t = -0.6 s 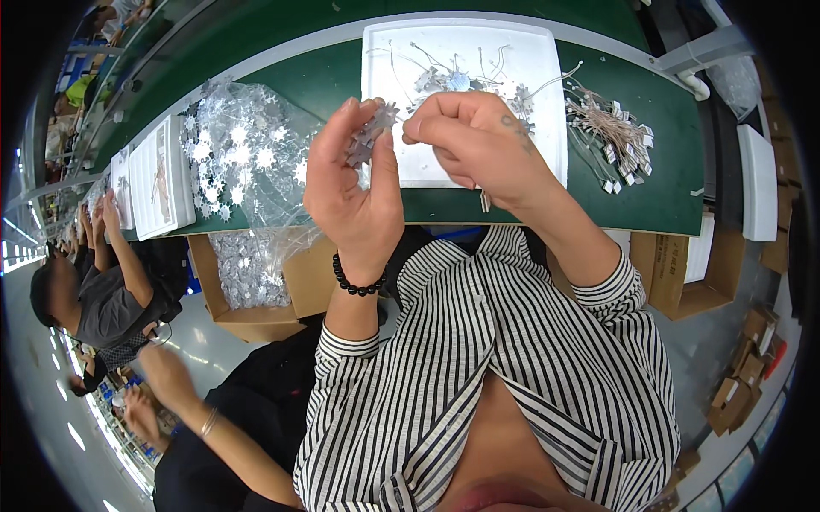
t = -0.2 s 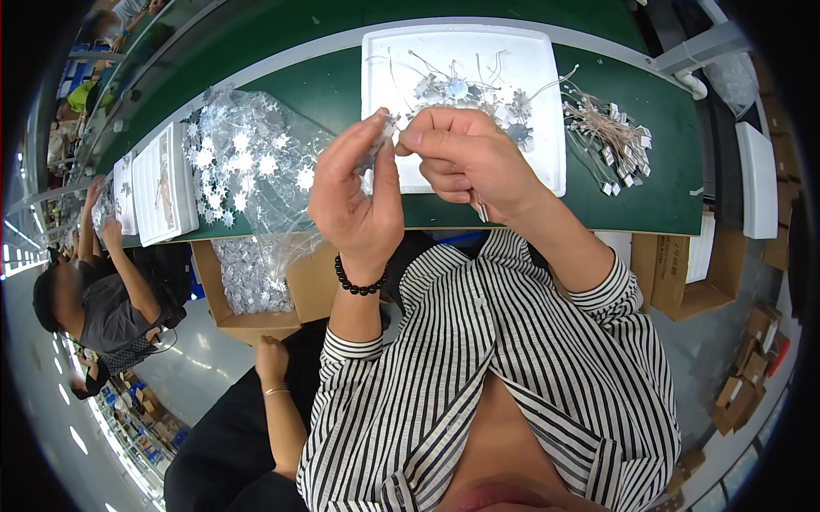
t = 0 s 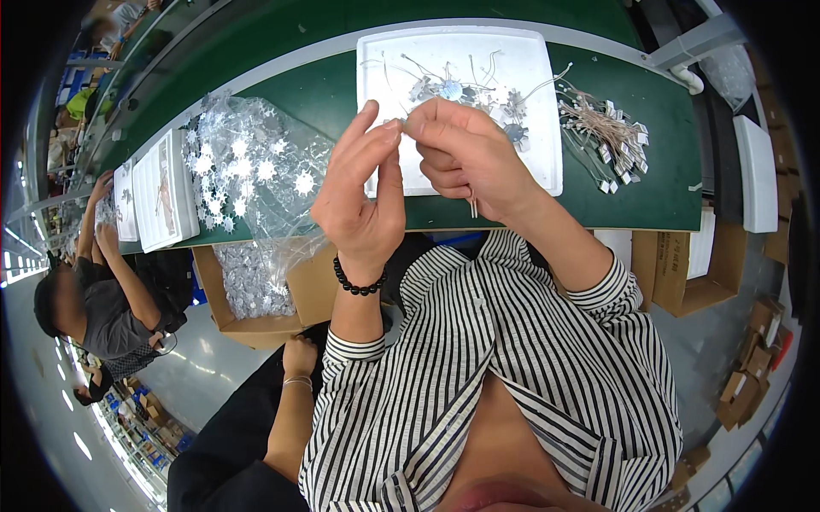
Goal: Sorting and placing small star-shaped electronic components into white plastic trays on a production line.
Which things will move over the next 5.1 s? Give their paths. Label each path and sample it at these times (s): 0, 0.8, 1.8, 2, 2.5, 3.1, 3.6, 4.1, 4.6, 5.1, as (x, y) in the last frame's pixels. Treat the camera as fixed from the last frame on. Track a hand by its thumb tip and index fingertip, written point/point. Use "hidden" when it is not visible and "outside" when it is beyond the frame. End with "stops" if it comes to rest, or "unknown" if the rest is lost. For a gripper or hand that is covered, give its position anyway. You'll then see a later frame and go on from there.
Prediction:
silver star-shaped component: (392, 127) (438, 123) (505, 95) stops
silver star-shaped component: (372, 164) (408, 159) (373, 139) (392, 141) (431, 140) (417, 151) (443, 149) (464, 125) (517, 140) (504, 67)
thin wire with white connector: (407, 125) (454, 128) (534, 79) hidden hidden hidden hidden hidden hidden hidden
thin wire with white connector: hidden hidden (568, 141) (571, 144) (471, 145) (436, 158) (441, 148) (446, 138) (548, 87) (477, 40)
left hand: (398, 157)/(398, 138) (428, 139)/(426, 122) (407, 114)/(394, 94) (405, 139)/(395, 98) (374, 119)/(410, 87) (345, 123)/(400, 95) (386, 123)/(416, 108) (415, 146)/(434, 142) (424, 112)/(430, 108) (376, 65)/(358, 40)
right hand: (416, 126)/(404, 138) (464, 117)/(457, 120) (571, 161)/(574, 149) (578, 157)/(579, 146) (493, 152)/(485, 139) (458, 162)/(442, 155) (433, 171)/(420, 147) (453, 159)/(443, 121) (497, 157)/(503, 116) (603, 160)/(609, 135)

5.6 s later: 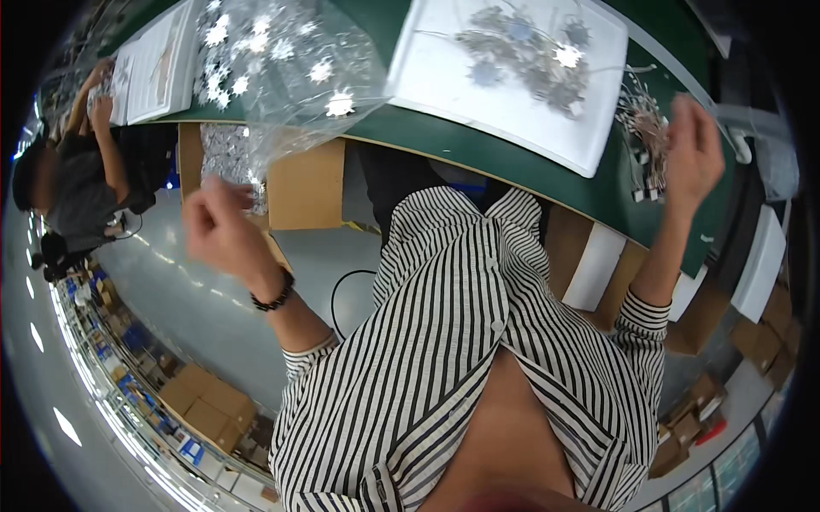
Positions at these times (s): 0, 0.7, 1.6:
silver star-shaped component: hidden (328, 82) (369, 101)
thin wire with white connector: (671, 122) (678, 47) (381, 113)
left hand: (218, 183)/(228, 186) (330, 104)/(316, 83) (372, 126)/(359, 87)
right hand: (672, 103)/(670, 94) (726, 54)/(713, 34) (392, 124)/(394, 117)

